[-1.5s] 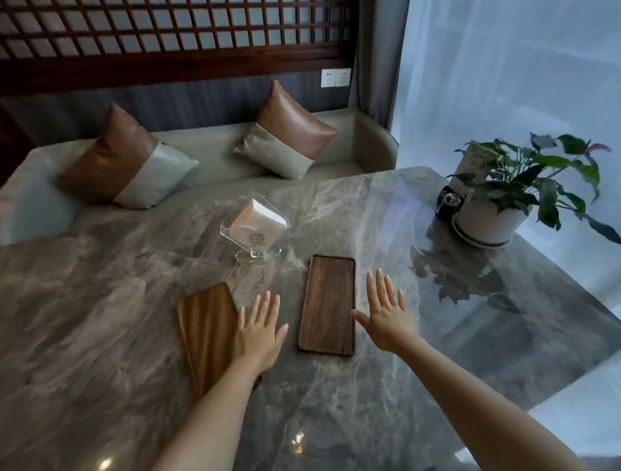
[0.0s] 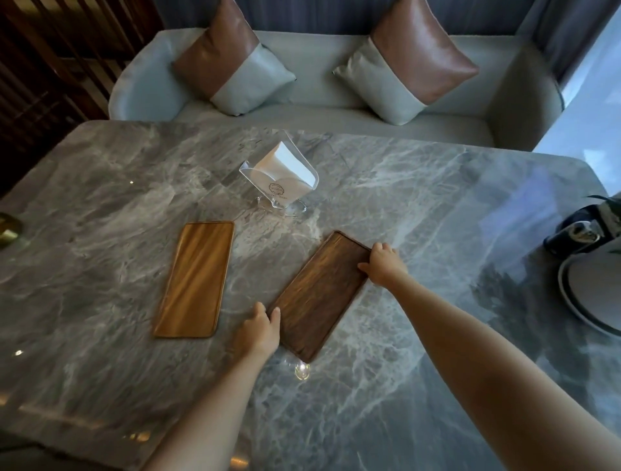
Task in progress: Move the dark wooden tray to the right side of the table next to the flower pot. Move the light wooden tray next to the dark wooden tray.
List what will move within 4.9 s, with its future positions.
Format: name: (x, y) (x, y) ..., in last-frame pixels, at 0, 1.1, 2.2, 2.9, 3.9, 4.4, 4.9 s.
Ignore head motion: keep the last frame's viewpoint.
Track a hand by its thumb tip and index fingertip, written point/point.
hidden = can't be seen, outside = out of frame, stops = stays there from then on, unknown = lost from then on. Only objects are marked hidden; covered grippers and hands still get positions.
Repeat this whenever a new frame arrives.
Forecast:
dark wooden tray: (321, 295) (437, 295) (518, 310) (519, 299) stops
left hand: (274, 307)/(263, 316) (414, 238)/(402, 229) (526, 252)/(530, 235) (472, 251)/(475, 219) (144, 296)/(111, 282) (157, 313)/(142, 325) (174, 309)/(162, 323)
right hand: (359, 262)/(373, 251) (497, 355)/(501, 363) (541, 372)/(552, 382) (533, 315)/(564, 315) (211, 230)/(221, 187) (200, 234)/(208, 205) (208, 240)/(221, 218)

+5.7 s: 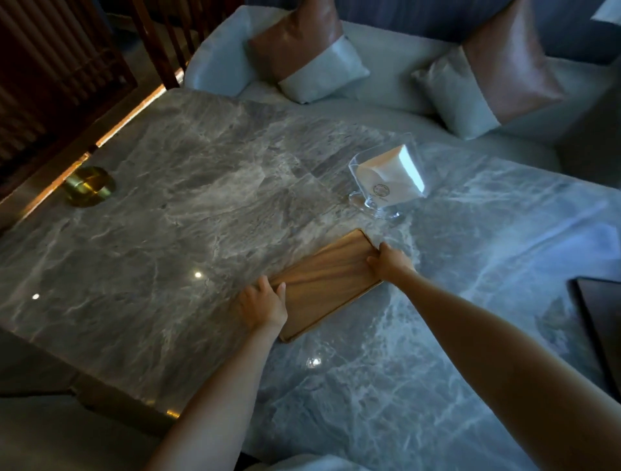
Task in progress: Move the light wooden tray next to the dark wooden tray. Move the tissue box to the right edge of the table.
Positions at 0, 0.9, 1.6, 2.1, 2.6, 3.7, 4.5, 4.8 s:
light wooden tray: (323, 284) (506, 331) (532, 348) (543, 341) (553, 341) (560, 322) stops
clear tissue box with white tissues: (388, 179) (388, 179) (388, 179) (388, 179) (388, 179) (388, 179) (388, 186) (399, 213)
left hand: (280, 283)/(264, 287) (501, 272)/(492, 253) (549, 290)/(552, 274) (554, 288)/(561, 271) (556, 288)/(566, 270) (389, 171)/(380, 124) (382, 191)/(377, 152) (391, 218)/(390, 177)
right hand: (370, 256)/(380, 252) (582, 396)/(588, 410) (583, 421)/(572, 416) (585, 412)/(568, 408) (589, 404)/(575, 415) (416, 183)/(456, 144) (394, 194)/(418, 161) (403, 222)/(433, 189)

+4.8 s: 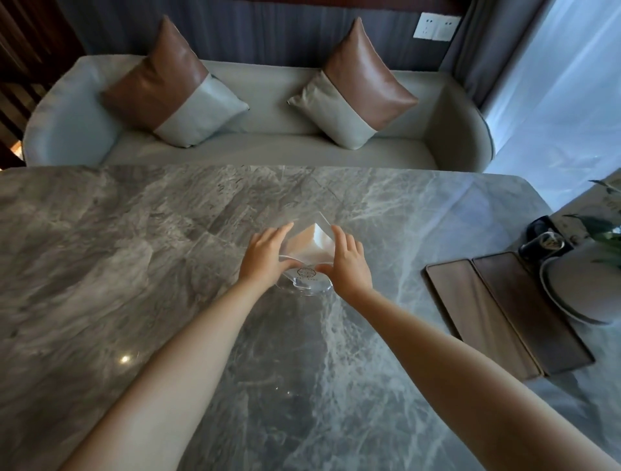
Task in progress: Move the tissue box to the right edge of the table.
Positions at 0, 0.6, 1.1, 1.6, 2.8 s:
clear tissue box with white tissues: (310, 253) (385, 318) (586, 366) outside outside
left hand: (302, 263)/(289, 221) (391, 345)/(382, 284) outside outside outside
right hand: (315, 263)/(333, 223) (401, 349)/(430, 301) outside outside outside

